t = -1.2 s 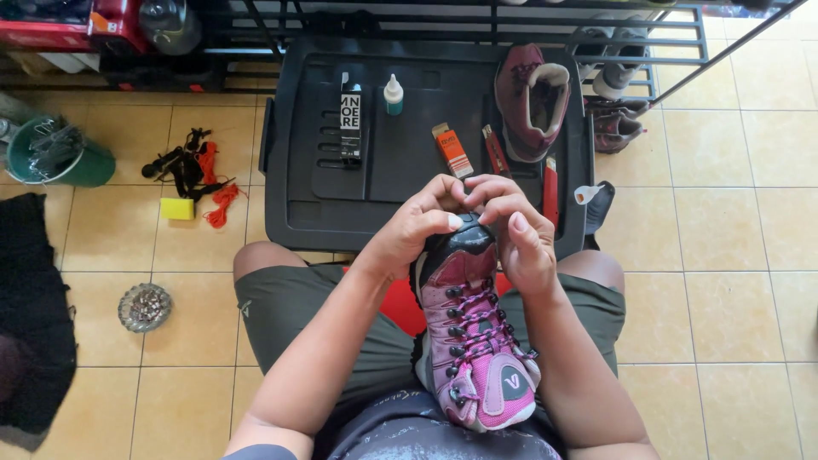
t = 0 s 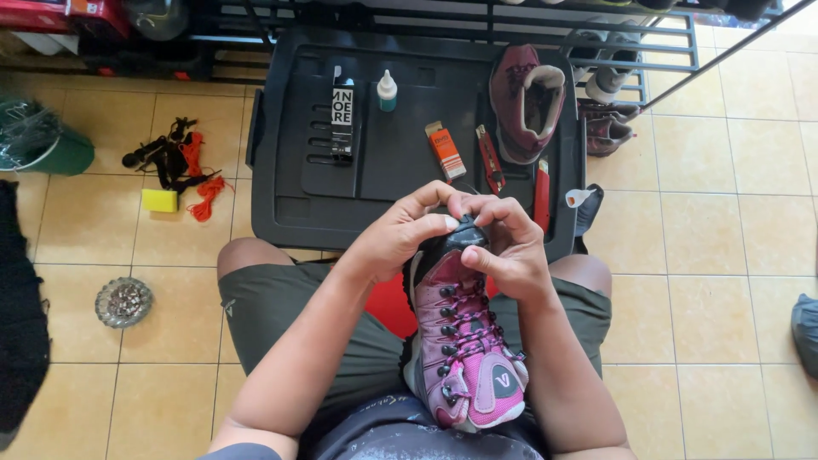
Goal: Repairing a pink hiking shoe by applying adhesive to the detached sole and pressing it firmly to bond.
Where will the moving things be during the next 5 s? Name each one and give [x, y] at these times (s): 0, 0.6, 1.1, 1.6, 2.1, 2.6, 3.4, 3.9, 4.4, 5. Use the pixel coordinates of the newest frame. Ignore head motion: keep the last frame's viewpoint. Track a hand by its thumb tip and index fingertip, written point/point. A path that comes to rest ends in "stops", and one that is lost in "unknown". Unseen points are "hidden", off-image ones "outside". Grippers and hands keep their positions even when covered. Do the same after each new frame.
left hand: [455, 223]/[459, 212] [444, 225]/[462, 222] [473, 257]/[467, 225] [474, 255]/[469, 228] [478, 253]/[481, 230] [472, 252]/[477, 232] [473, 250]/[477, 230] [471, 250]/[471, 229] [469, 248]/[464, 227] [471, 248]/[469, 231]
right hand: [461, 256]/[479, 227] [463, 256]/[481, 228] [487, 248]/[490, 227] [487, 249]/[493, 230] [491, 249]/[497, 232] [485, 248]/[492, 231] [482, 250]/[478, 224] stops

